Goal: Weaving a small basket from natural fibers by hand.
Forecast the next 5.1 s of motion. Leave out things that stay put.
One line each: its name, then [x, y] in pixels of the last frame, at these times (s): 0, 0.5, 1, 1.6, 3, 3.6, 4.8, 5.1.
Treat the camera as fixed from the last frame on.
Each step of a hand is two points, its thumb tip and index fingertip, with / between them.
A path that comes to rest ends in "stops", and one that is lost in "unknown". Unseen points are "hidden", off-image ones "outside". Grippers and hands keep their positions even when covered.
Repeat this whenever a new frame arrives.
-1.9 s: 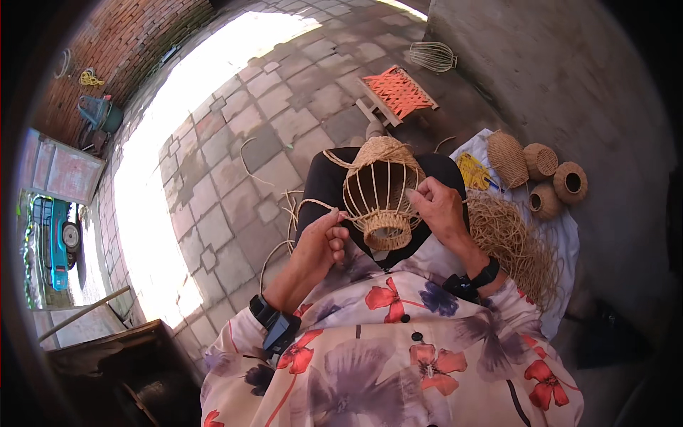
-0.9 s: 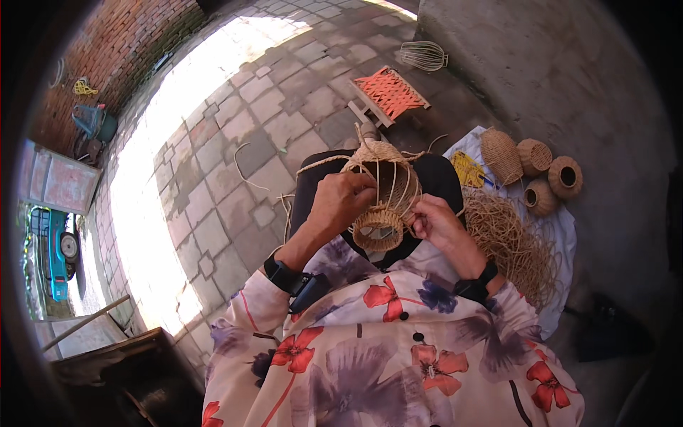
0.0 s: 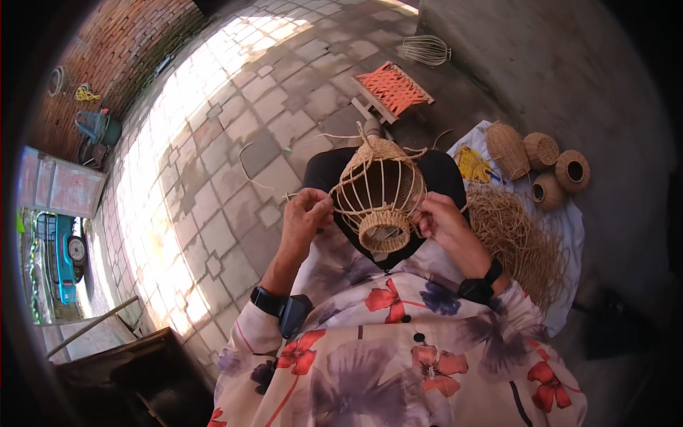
tan fiber weaving cord: [337, 209] [342, 187] [355, 184] [324, 202] [353, 159] [318, 212] [332, 192] [324, 206]
left hand: [329, 199]/[328, 201] [334, 182]/[335, 186] [351, 193]/[345, 188] [301, 222]/[294, 213] [356, 175]/[356, 169] [293, 233]/[288, 218] [310, 208]/[311, 203] [296, 210]/[289, 193]
right hand: [420, 203]/[417, 203] [426, 201]/[427, 200] [375, 185]/[386, 184] [389, 177]/[405, 186] [410, 167]/[413, 167] [369, 174]/[363, 169] [394, 153]/[390, 147] [408, 148]/[406, 144]

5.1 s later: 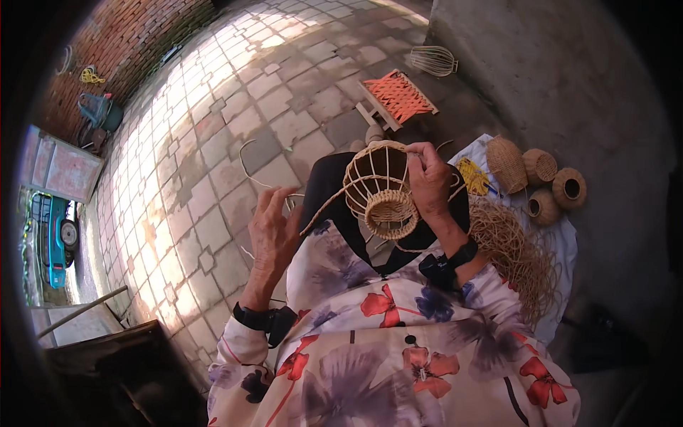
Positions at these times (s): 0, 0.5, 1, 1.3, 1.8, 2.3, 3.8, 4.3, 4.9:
tan fiber weaving cord: [323, 208] [347, 214] [331, 189] [332, 149] [354, 158] [373, 176] [370, 166] [324, 203] [317, 207]
left hand: [296, 211]/[290, 192] [335, 218]/[335, 214] [330, 186]/[338, 184] [360, 166]/[360, 167] [367, 187]/[361, 170] [361, 193]/[370, 178] [368, 179]/[361, 172] [293, 222]/[286, 212] [284, 221]/[272, 202]
right hand: [411, 155]/[409, 151] [412, 160]/[411, 156] [389, 171]/[387, 163] [379, 174]/[387, 169] [383, 170]/[392, 173] [386, 170]/[396, 174] [413, 166]/[418, 179] [418, 169]/[420, 183] [417, 190]/[421, 196]

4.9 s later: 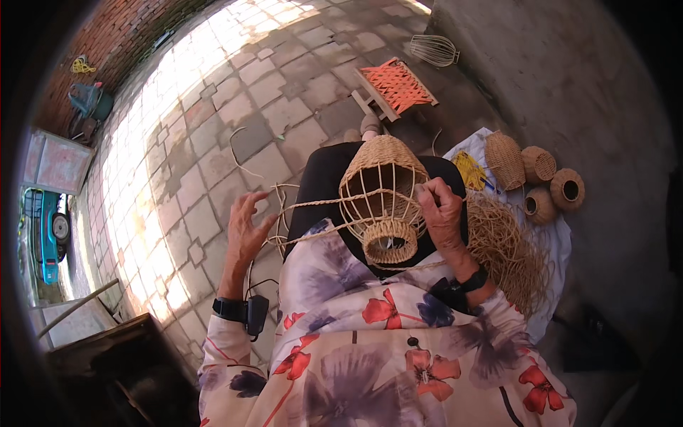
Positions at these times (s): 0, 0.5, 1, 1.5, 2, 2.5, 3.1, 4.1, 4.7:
tan fiber weaving cord: [313, 203] [313, 188] [299, 180] [390, 155] [299, 202] [339, 194] [336, 219] [359, 155] [338, 192]
left hand: [277, 215]/[265, 195] [288, 211]/[286, 208] [306, 190]/[308, 192] [370, 179]/[363, 168] [244, 211]/[241, 199] [337, 198]/[334, 182] [324, 224]/[325, 227] [370, 183]/[361, 170] [317, 200]/[329, 192]
right hand: [419, 188]/[422, 195] [428, 170]/[430, 166] [380, 171]/[377, 167] [399, 170]/[398, 165] [412, 161]/[411, 158] [412, 156]/[408, 154] [413, 156]/[407, 152] [423, 158]/[417, 154] [432, 153]/[425, 150]

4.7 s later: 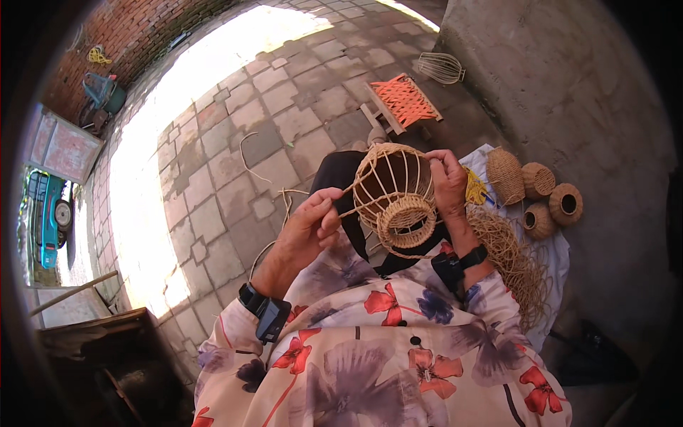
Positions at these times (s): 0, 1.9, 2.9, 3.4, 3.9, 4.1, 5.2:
partly woven basket: [396, 196] [404, 185] [404, 182] [401, 182] [398, 188] [401, 188] [390, 201]
tan fiber weaving cord: [346, 192] [356, 167] [341, 181] [304, 213] [339, 187] [337, 183] [331, 185]
left hand: [326, 198]/[337, 191] [357, 186]/[361, 180] [318, 184]/[325, 175] [242, 203]/[234, 191] [367, 209]/[365, 206] [364, 203]/[364, 202] [343, 191]/[353, 202]
right hand: [435, 161]/[428, 158] [442, 153]/[436, 149] [446, 152]/[440, 150] [446, 160]/[440, 157] [444, 164]/[437, 163] [445, 166]/[438, 164] [450, 166]/[452, 152]

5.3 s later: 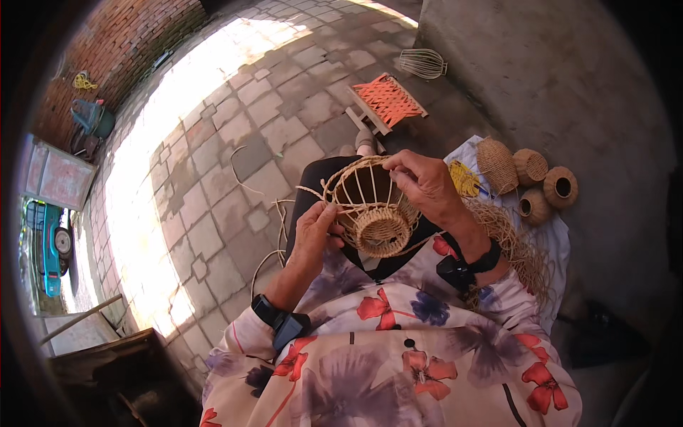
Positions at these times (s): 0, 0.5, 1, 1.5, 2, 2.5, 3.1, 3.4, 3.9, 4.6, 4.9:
tan fiber weaving cord: [315, 193] [329, 183] [325, 195] [332, 197] [363, 179] [363, 194] [344, 194] [324, 196] [349, 181] [355, 188] [291, 200]
left hand: [331, 203]/[340, 211] [348, 196]/[355, 207] [344, 207]/[347, 211] [339, 218]/[342, 221] [369, 190]/[367, 189] [362, 206]/[360, 194] [330, 199]/[337, 194] [308, 208]/[321, 214] [355, 188]/[358, 190] [345, 201]/[342, 184] [245, 215]/[236, 206]
right hand: [396, 173]/[396, 161] [392, 196]/[391, 193] [375, 210]/[378, 210] [375, 211]/[378, 210] [384, 190]/[390, 190] [386, 186]/[393, 190] [397, 209]/[391, 203] [381, 189]/[383, 184] [393, 184]/[390, 184] [401, 183]/[401, 181] [399, 184]/[399, 179]

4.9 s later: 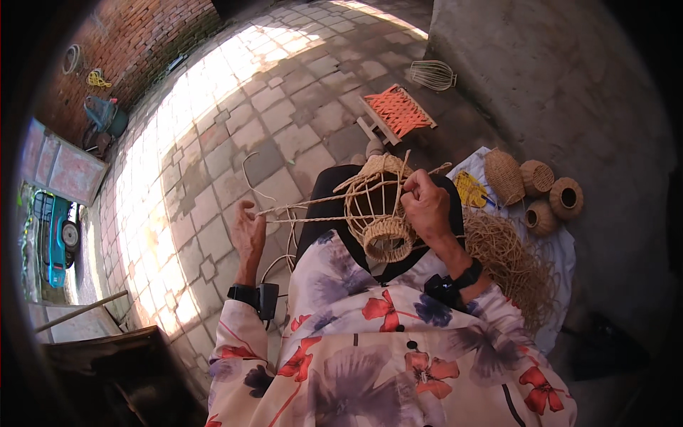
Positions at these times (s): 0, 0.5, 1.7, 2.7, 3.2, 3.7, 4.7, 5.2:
tan fiber weaving cord: [304, 204] [310, 199] [374, 184] [352, 225] [319, 210] [347, 180] [352, 234] [360, 197]
left hand: [258, 216]/[250, 207] [287, 207]/[281, 188] [363, 196]/[362, 189] [350, 234]/[349, 228] [334, 207]/[347, 212] [365, 204]/[362, 198] [346, 227]/[353, 227] [358, 201]/[366, 214]
right hand: [409, 191]/[409, 187] [413, 190]/[415, 187] [411, 193]/[414, 192] [416, 191]/[418, 191] [419, 195]/[420, 195] [419, 196]/[419, 195] [425, 189]/[426, 187] [451, 195]/[454, 188]

